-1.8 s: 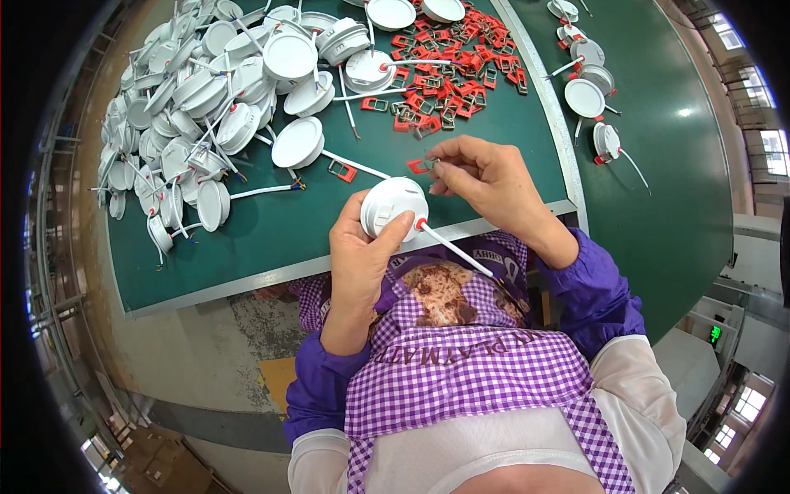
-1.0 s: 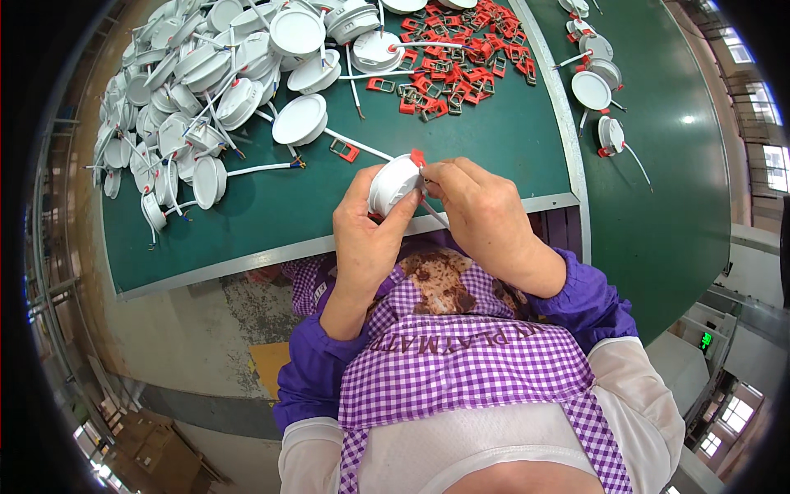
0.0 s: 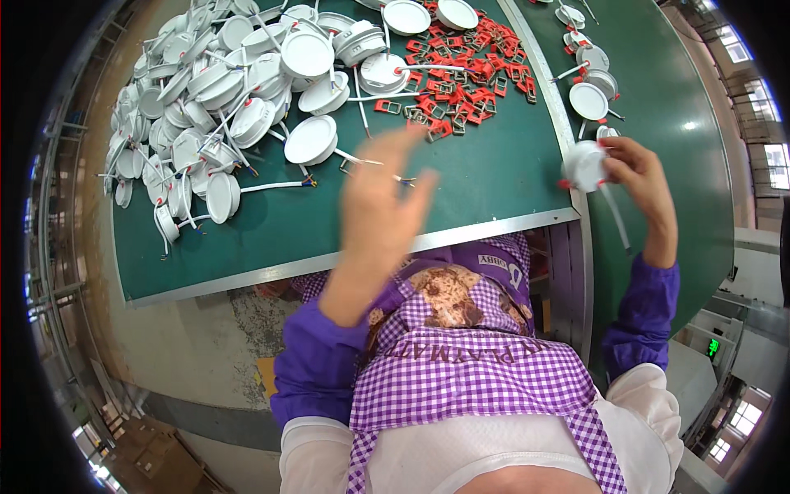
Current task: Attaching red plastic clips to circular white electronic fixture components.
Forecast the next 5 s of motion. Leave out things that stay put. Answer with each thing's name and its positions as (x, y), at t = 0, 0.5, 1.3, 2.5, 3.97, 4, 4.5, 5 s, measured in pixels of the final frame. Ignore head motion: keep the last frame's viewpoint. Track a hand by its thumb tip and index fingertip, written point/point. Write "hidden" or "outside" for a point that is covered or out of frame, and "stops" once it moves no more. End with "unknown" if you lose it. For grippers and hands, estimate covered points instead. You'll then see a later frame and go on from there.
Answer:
white round light fixture with cable: (585, 165) (623, 134) stops
white round light fixture with cable: (311, 140) (290, 135) (333, 208) (386, 206) (414, 187) (415, 188) (416, 211) (398, 223)
red plastic spring clip: (352, 171) (352, 171) (402, 177) (423, 197) (438, 169) (438, 169) (442, 189) (429, 206)
left hand: (422, 180)/(415, 131) (282, 160)/(282, 124) (323, 210)/(323, 191) (375, 209)/(374, 185) (420, 197)/(404, 182) (421, 197)/(407, 182) (427, 220)/(412, 198) (411, 231)/(403, 205)
right hand: (606, 166)/(599, 148) (386, 199)/(378, 186) (411, 189)/(411, 178) (425, 193)/(422, 195) (445, 185)/(447, 177) (445, 186)/(447, 179) (452, 205)/(449, 164) (451, 174)/(431, 144)

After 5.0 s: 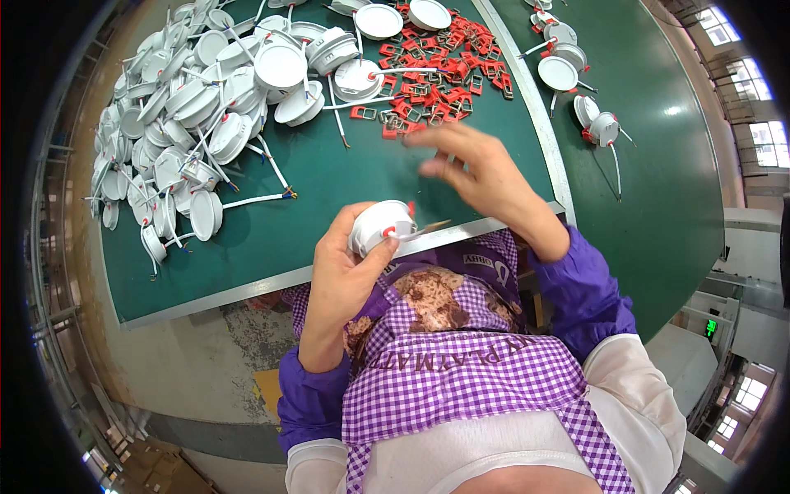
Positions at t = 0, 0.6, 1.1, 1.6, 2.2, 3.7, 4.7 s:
white round light fixture with cable: (381, 228) (387, 199) (393, 196) (395, 194) (405, 198) (589, 137) (589, 137)
white round light fixture with cable: (299, 104) (299, 104) (299, 104) (299, 104) (299, 104) (274, 150) (369, 186)
red plastic spring clip: (411, 210) (388, 220) (372, 227) (371, 225) (380, 229) (576, 147) (576, 147)
red plastic spring clip: (415, 131) (411, 130) (423, 167) (417, 172) (424, 168) hidden hidden
red plastic spring clip: hidden hidden hidden hidden hidden (390, 138) (386, 158)
left hand: (394, 236)/(385, 210) (390, 213)/(376, 187) (409, 202)/(393, 185) (406, 198)/(391, 183) (418, 205)/(405, 189) (284, 161)/(271, 152) (382, 195)/(363, 175)
right hand: (431, 176)/(410, 147) (432, 144)/(421, 132) (432, 173)/(431, 169) (431, 194)/(432, 182) (438, 187)/(441, 180) (401, 130)/(391, 113) (408, 173)/(403, 159)

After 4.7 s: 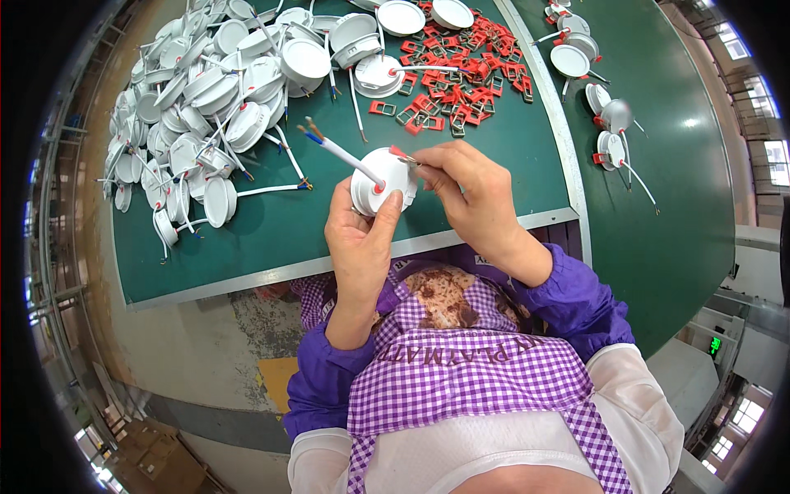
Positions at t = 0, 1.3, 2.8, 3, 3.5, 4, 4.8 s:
white round light fixture with cable: (384, 183) (406, 245) (362, 225) (385, 213) (388, 213) (380, 200) (390, 206)
red plastic spring clip: (402, 156) (426, 212) hidden hidden hidden hidden (364, 232)
red plastic spring clip: hidden (391, 173) (415, 167) (404, 167) (419, 178) (403, 174) (417, 176)
left hand: (396, 192)/(378, 171) (415, 261)/(402, 238) (377, 230)/(364, 207) (389, 223)/(381, 195) (388, 225)/(380, 192) (396, 210)/(381, 184) (406, 218)/(394, 192)
right hand: (424, 171)/(419, 157) (439, 235)/(430, 195) (432, 180)/(430, 173) (416, 174)/(412, 170) (429, 177)/(418, 183) (428, 185)/(422, 170) (430, 202)/(427, 172)

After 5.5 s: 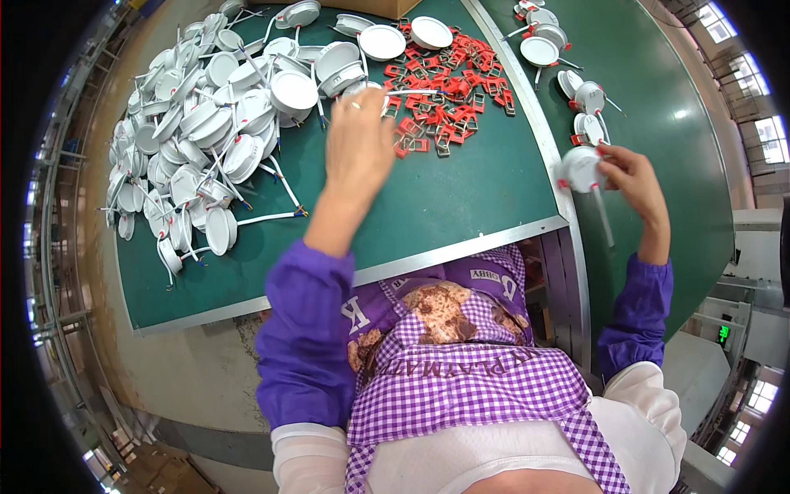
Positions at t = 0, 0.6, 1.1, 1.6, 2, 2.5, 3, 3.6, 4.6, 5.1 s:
white round light fixture with cable: (581, 169) (608, 156) stops
white round light fixture with cable: (365, 94) (362, 122) (330, 134) (353, 136) (343, 127) (389, 211) (386, 208) (401, 237) (370, 245) (374, 227)
red plastic spring clip: (563, 184) (595, 162) stops
red plastic spring clip: hidden hidden (423, 149) (421, 154) (427, 156) (417, 143) (401, 181) (424, 216) hidden hidden
red plastic spring clip: hidden hidden hidden hidden hidden (424, 163) (424, 163) (424, 163) (428, 174) (408, 190)
left hand: (394, 125)/(388, 92) (361, 136)/(369, 105) (350, 145)/(330, 113) (362, 159)/(338, 116) (363, 140)/(327, 104) (400, 212)/(377, 169) (401, 210)/(368, 167) (417, 247)/(395, 198) (358, 251)/(353, 223) (387, 235)/(372, 212)
right hand: (596, 166)/(590, 150) (424, 152)/(413, 144) (428, 154)/(432, 147) (429, 158)/(428, 155) (430, 159)/(430, 159) (427, 147)/(427, 144) (425, 204)/(416, 189) (434, 233)/(429, 195) (435, 185)/(441, 176) (423, 198)/(429, 189)

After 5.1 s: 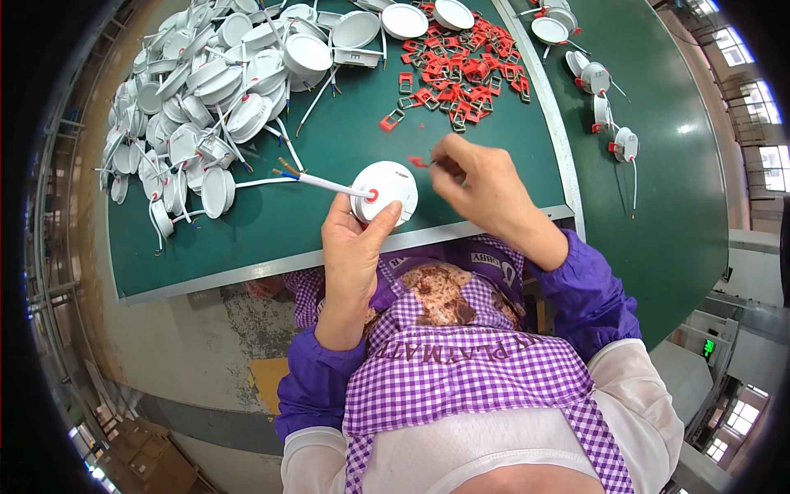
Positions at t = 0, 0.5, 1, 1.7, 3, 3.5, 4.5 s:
white round light fixture with cable: (384, 194) (384, 188) (418, 210) (406, 183) (614, 173) (632, 154) (632, 154)
white round light fixture with cable: (307, 56) (307, 56) (307, 56) (307, 56) (307, 49) (298, 30) (368, 167)
red plastic spring clip: hidden (367, 221) (392, 233) (377, 217) hidden hidden hidden
red plastic spring clip: (421, 162) (409, 166) (411, 177) (422, 164) (628, 160) hidden hidden
red plastic spring clip: (393, 120) (393, 120) (393, 120) (393, 120) (393, 120) (394, 118) (395, 142)
left hand: (396, 205)/(381, 181) (401, 199)/(384, 179) (425, 211)/(410, 189) (414, 194)/(396, 176) (335, 92)/(346, 53) (276, 51)/(280, 24) (376, 176)/(358, 159)
right hand: (437, 170)/(443, 162) (430, 187)/(420, 173) (443, 176)/(438, 165) (442, 187)/(435, 171) (618, 167)/(619, 151) (407, 119)/(401, 108) (409, 164)/(409, 153)

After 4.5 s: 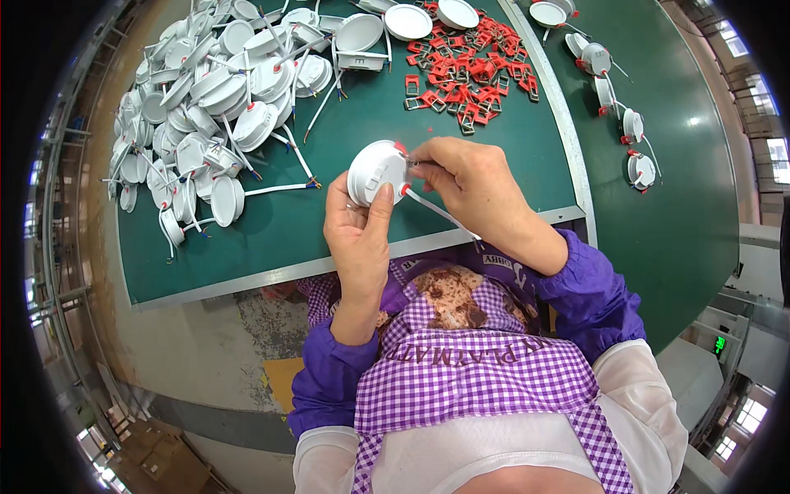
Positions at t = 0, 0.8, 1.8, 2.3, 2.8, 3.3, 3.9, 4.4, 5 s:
white round light fixture with cable: (378, 174) (429, 220) (390, 188) (392, 185) (386, 184) (452, 207) (571, 172) (642, 155) (642, 155)
white round light fixture with cable: (254, 126) (254, 126) (254, 126) (254, 126) (254, 126) (254, 126) (254, 119) (372, 161) (418, 184)
red plastic spring clip: (404, 152) (444, 189) (355, 207) (363, 211) (356, 212) (416, 226) hidden hidden hidden
red plastic spring clip: hidden hidden (423, 169) (419, 169) (409, 157) (486, 187) hidden hidden hidden
red plastic spring clip: hidden hidden (471, 129) (471, 129) (471, 129) (471, 129) (471, 129) (463, 139) (431, 126)
left hand: (385, 185)/(367, 168) (428, 233)/(415, 205) (386, 186)/(369, 170) (404, 192)/(378, 181) (396, 197)/(369, 187) (466, 224)/(446, 204) (253, 135)/(242, 104) (378, 171)/(357, 139) (422, 193)/(404, 165)
right hand: (418, 172)/(418, 161) (447, 212)/(436, 181) (440, 176)/(435, 163) (435, 184)/(428, 171) (428, 178)/(426, 167) (482, 206)/(471, 161) (596, 136)/(603, 122) (460, 157)/(464, 146) (450, 139)/(449, 133)

